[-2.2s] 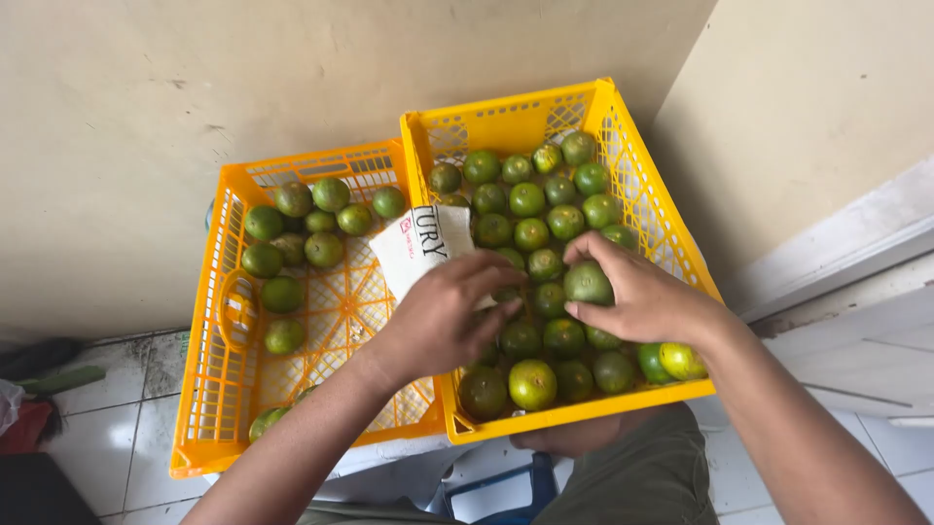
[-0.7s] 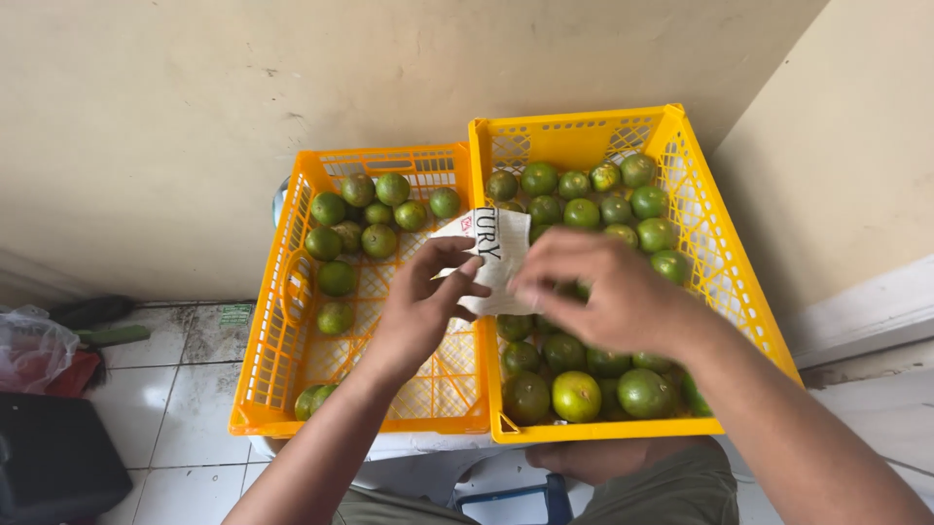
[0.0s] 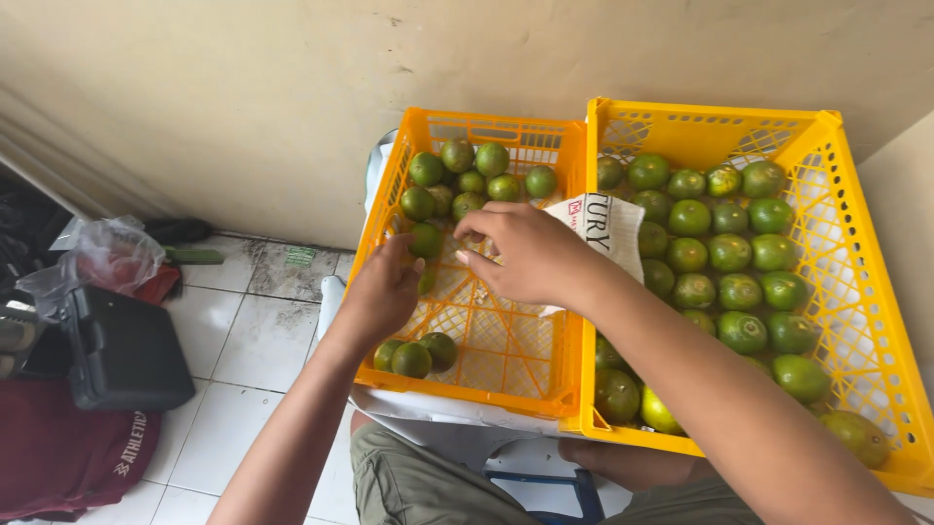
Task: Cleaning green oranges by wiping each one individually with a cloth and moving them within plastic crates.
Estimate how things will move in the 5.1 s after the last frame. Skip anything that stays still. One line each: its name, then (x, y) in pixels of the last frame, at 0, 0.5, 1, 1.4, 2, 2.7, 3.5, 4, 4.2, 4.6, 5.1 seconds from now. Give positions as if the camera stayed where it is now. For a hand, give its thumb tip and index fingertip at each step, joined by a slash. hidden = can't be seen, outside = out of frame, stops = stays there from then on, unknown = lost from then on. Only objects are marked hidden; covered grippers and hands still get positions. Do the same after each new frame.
white printed cloth: (601, 238) (601, 238) (601, 238) (587, 236) (649, 210) (623, 237) (638, 238) (628, 258) (631, 257) stops
green orange: (423, 280) (420, 281) (439, 253) (454, 234) (602, 190) (609, 218) (616, 217) (614, 225) (620, 220) (622, 222) (613, 220)
left hand: (420, 261)/(412, 240) (414, 308)/(411, 286) (446, 255)/(436, 239) (463, 227)/(458, 209) (594, 173)/(586, 170) (625, 226)/(607, 213) (618, 217)/(612, 203) (586, 200)/(618, 220) (609, 211)/(630, 217) (615, 220)/(621, 210) (606, 213)/(612, 203)
right hand: (465, 257)/(458, 239) (425, 300)/(417, 259) (438, 275)/(437, 237) (537, 326)/(542, 230) (660, 213)/(656, 169) (631, 225)/(619, 182) (629, 237)/(635, 184) (627, 245)/(636, 186) (638, 238)/(643, 184) (632, 240)/(641, 186) (624, 243)/(635, 189)

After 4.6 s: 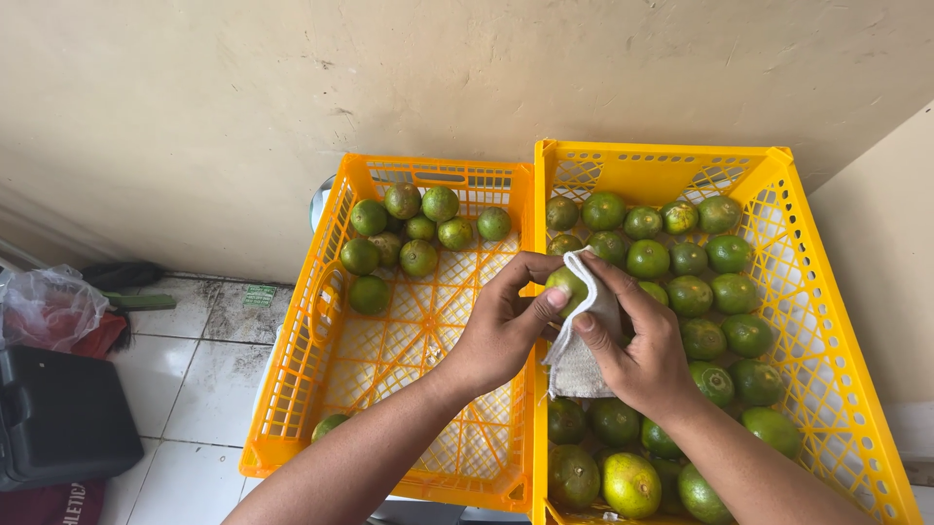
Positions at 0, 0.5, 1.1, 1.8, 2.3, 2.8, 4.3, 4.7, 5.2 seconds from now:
white printed cloth: (585, 330) (585, 324) (587, 331) (585, 334) (583, 337) (588, 339) (581, 339) (592, 332) (604, 324)
green orange: (569, 290) (561, 285) (571, 282) (575, 287) (580, 291) (585, 292) (573, 285) (582, 288) (588, 296)
left hand: (562, 289)/(570, 272) (553, 278)/(561, 262) (554, 283)/(556, 247) (552, 278)/(574, 253) (565, 299)/(562, 267) (572, 310)/(572, 264) (558, 277)/(564, 259) (582, 295)/(584, 258) (597, 318)/(590, 276)
right hand: (580, 315)/(587, 251) (572, 317)/(580, 256) (591, 316)/(595, 253) (590, 309)/(594, 247) (605, 304)/(596, 255) (621, 293)/(591, 258) (586, 314)/(596, 249) (605, 310)/(617, 242) (643, 292)/(598, 248)

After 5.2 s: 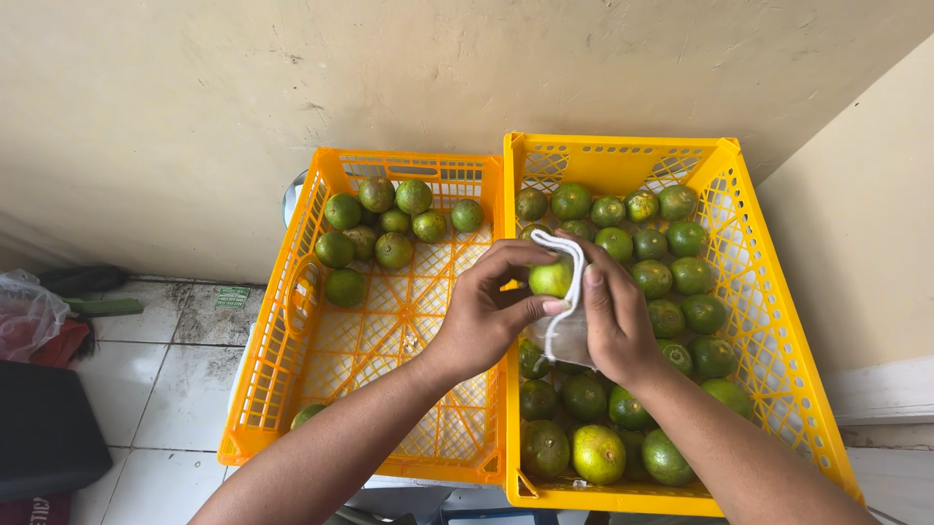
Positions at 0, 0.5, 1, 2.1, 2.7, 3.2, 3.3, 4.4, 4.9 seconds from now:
white printed cloth: (566, 302) (568, 315) (561, 314) (553, 314) (556, 319) (561, 324) (564, 327) (556, 322) (554, 321)
left hand: (560, 298)/(553, 259) (546, 282)/(550, 242) (545, 282)/(550, 243) (528, 264)/(539, 235) (538, 288)/(533, 247) (542, 279)/(549, 244) (543, 282)/(544, 241) (547, 289)/(538, 242) (541, 279)/(538, 249)
right hand: (599, 270)/(560, 231) (591, 273)/(563, 232) (573, 272)/(548, 233) (565, 283)/(554, 226) (564, 278)/(558, 225) (578, 272)/(555, 232) (580, 272)/(555, 231) (566, 283)/(555, 230) (553, 289)/(553, 233)

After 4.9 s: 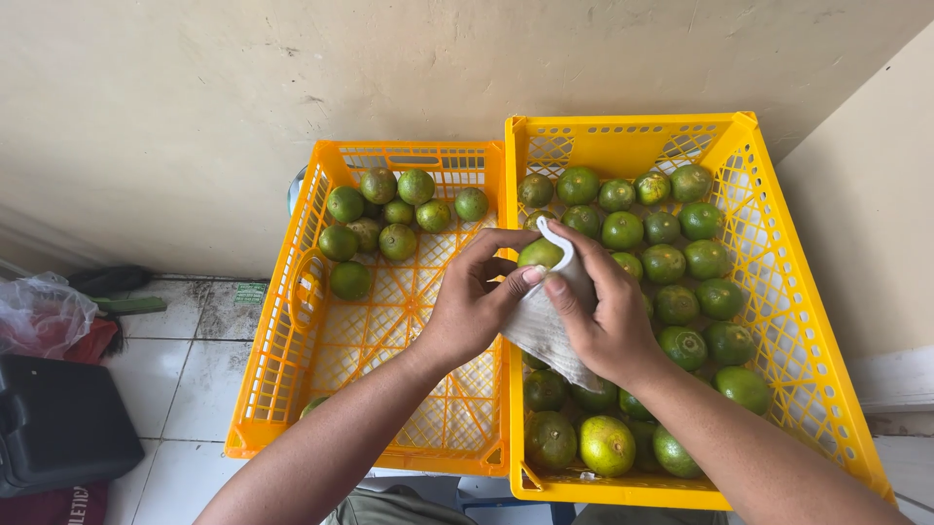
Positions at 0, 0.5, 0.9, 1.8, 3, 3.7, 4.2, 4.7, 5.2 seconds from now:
white printed cloth: (552, 309) (551, 308) (556, 305) (551, 305) (484, 308) (508, 320) (523, 319) stops
green orange: (541, 262) (531, 255) (538, 254) (531, 254) (432, 204) (475, 244) (531, 252) (571, 280) (720, 367)
left hand: (540, 267)/(537, 236) (504, 239)/(527, 228) (520, 255)/(524, 226) (529, 246)/(538, 215) (426, 190)/(416, 182) (475, 224)/(466, 221) (541, 284)/(528, 222) (565, 309)/(552, 245) (665, 410)/(659, 395)
right hand: (549, 277)/(549, 217) (542, 289)/(553, 222) (552, 277)/(557, 219) (546, 281)/(555, 213) (493, 339)/(476, 301) (516, 299)/(513, 252) (548, 263)/(537, 217) (565, 290)/(567, 244) (708, 371)/(697, 335)

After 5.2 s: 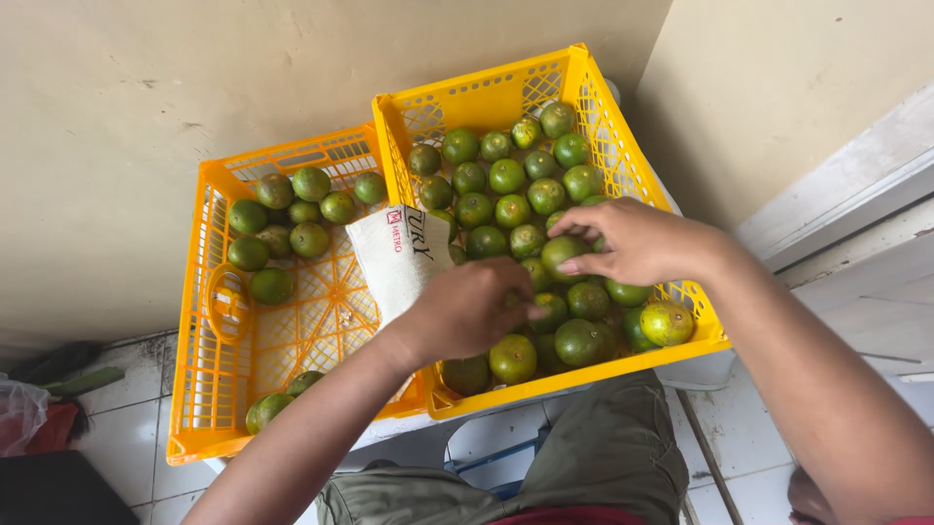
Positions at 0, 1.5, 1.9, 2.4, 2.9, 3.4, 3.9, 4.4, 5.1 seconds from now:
green orange: (565, 258) (612, 327) (606, 334) stops
dull dark green orange: (579, 341) (568, 341) (563, 343) (564, 345) (565, 348) (564, 348) (563, 347) (562, 347) (554, 346)
yellow-green orange: (667, 322) (667, 322) (667, 322) (667, 322) (658, 326) (646, 326) (643, 322) (642, 323) (650, 329)
left hand: (537, 308)/(535, 298) (571, 364)/(583, 320) (567, 366)/(569, 326) (575, 353)/(601, 319) (572, 359)/(608, 332) (572, 358)/(606, 329) (572, 359)/(608, 327) (573, 362)/(603, 325) (553, 314)/(570, 276)
right hand: (559, 265)/(554, 240) (610, 345)/(593, 317) (600, 344)/(598, 319) (616, 334)/(594, 314) (670, 340)/(644, 318) (642, 354)/(634, 319) (639, 356)/(620, 318) (634, 355)/(616, 323) (573, 325)/(561, 283)

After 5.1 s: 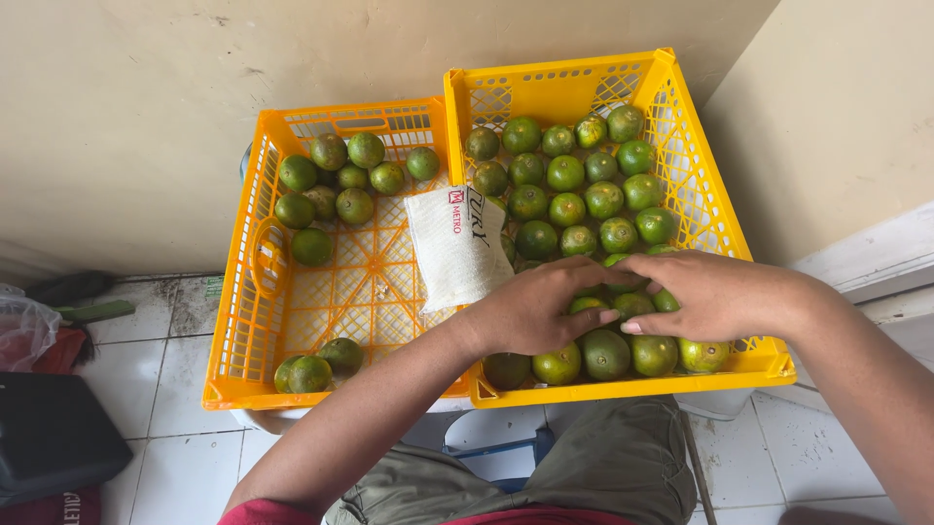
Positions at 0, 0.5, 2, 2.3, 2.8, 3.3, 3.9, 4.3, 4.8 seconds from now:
white printed cloth: (458, 246) (458, 246) (458, 246) (454, 226) (503, 197) (491, 197) (503, 213) stops
green orange: (309, 375) (309, 375) hidden hidden (411, 184) (470, 188) (471, 179) stops
left hand: (613, 319)/(635, 283) (570, 310)/(588, 272) (331, 368)/(316, 365) (312, 323)/(315, 329) (388, 159)/(417, 177) (456, 179)/(476, 183) (450, 178)/(476, 195) (463, 182)/(474, 152) (464, 191)/(467, 151)
right hand: (626, 333)/(615, 288) (587, 315)/(574, 277) (318, 387)/(331, 370) (397, 341)/(364, 252) (486, 173)/(500, 125) (483, 191)/(456, 153) (496, 204)/(503, 149) (490, 196)/(494, 150) (488, 203)/(490, 147)

